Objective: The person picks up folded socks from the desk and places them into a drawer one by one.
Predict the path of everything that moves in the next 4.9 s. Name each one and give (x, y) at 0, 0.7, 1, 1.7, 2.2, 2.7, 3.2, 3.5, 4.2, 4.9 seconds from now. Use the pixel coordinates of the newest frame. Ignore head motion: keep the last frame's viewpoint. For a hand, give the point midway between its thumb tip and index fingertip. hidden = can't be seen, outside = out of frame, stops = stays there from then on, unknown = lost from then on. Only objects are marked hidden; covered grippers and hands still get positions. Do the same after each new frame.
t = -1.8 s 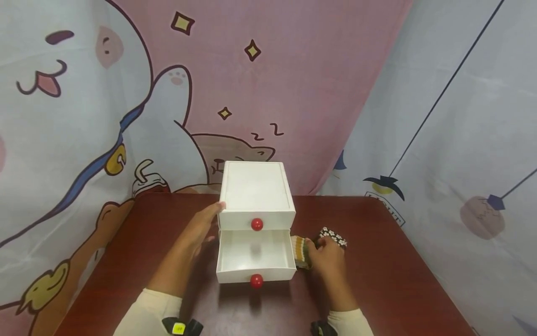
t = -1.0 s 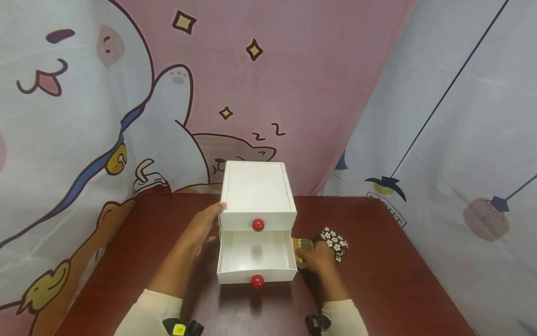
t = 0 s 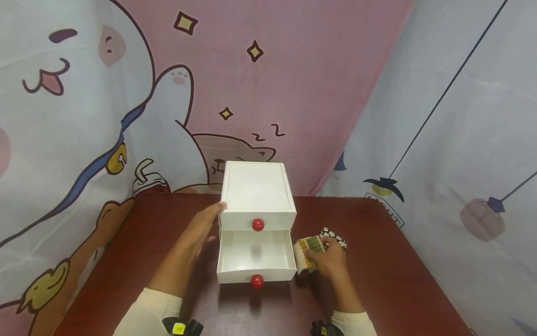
folded cream, yellow and green striped socks: (309, 253) (319, 244) (317, 241) (280, 242) (250, 248) (247, 248) (252, 249) (249, 251) (251, 251) (252, 245)
right hand: (319, 248) (328, 238) (327, 234) (288, 234) (260, 241) (257, 243) (266, 243) (264, 245) (264, 244) (261, 280)

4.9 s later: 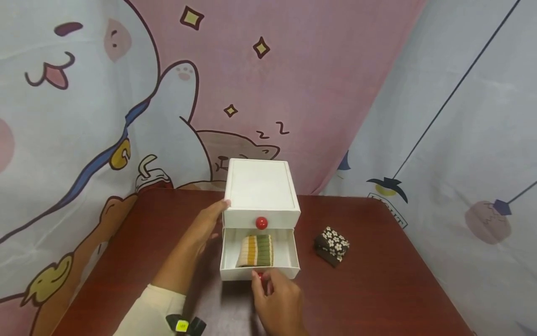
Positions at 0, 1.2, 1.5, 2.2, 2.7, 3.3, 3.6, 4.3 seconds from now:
white drawer with red knob: (259, 267) (258, 254) (259, 254) (256, 256) (257, 256) (259, 256) (259, 251) (258, 243)
right hand: (264, 279) (262, 267) (263, 268) (255, 246) (259, 248) (265, 267) (264, 264) (263, 248)

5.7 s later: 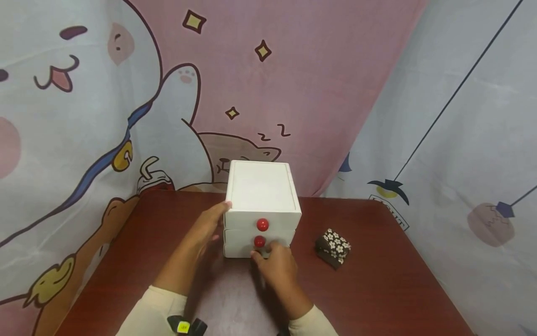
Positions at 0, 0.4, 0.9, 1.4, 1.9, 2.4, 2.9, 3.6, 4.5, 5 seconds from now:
folded dark floral socks: (333, 248) (333, 248) (333, 248) (333, 248) (333, 248) (333, 248) (333, 248) (333, 248) (333, 248) (326, 240)
white drawer with red knob: (254, 252) (255, 252) (254, 252) (255, 252) (256, 254) (256, 262) (256, 269) stops
right hand: (264, 254) (261, 256) (259, 258) (259, 258) (259, 264) (258, 280) (259, 292) (261, 308) (316, 262) (333, 240)

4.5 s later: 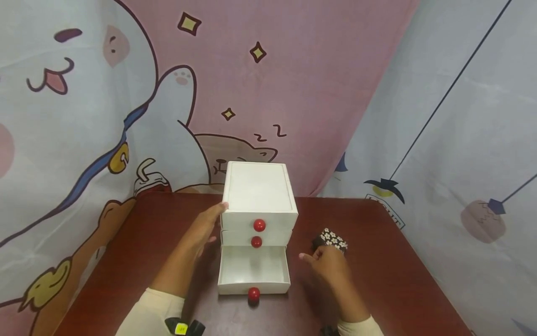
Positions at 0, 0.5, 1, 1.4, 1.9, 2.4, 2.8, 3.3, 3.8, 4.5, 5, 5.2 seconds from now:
folded dark floral socks: (331, 241) (323, 239) (327, 247) (328, 247) (325, 247) (323, 248) (321, 247) (307, 254) (280, 261) (271, 261) (264, 266) (260, 267)
right hand: (313, 261) (330, 239) (345, 232) (341, 239) (335, 241) (331, 242) (327, 240) (313, 248) (286, 253) (274, 255) (269, 262) (265, 264)

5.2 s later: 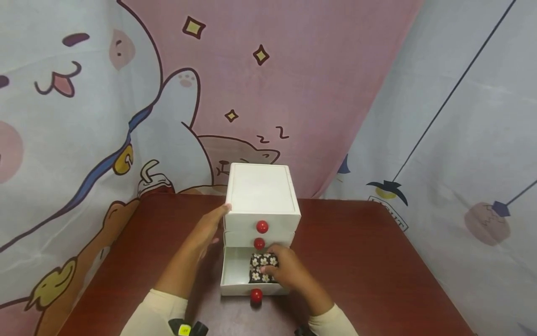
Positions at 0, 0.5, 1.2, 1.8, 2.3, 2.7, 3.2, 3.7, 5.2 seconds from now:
white drawer with red knob: (252, 283) (252, 283) (252, 283) (252, 283) (257, 285) (256, 285) (255, 274) (256, 260) (257, 255)
right hand: (267, 265) (266, 263) (270, 265) (263, 285) (260, 307) (258, 304) (259, 289) (260, 273) (261, 263)

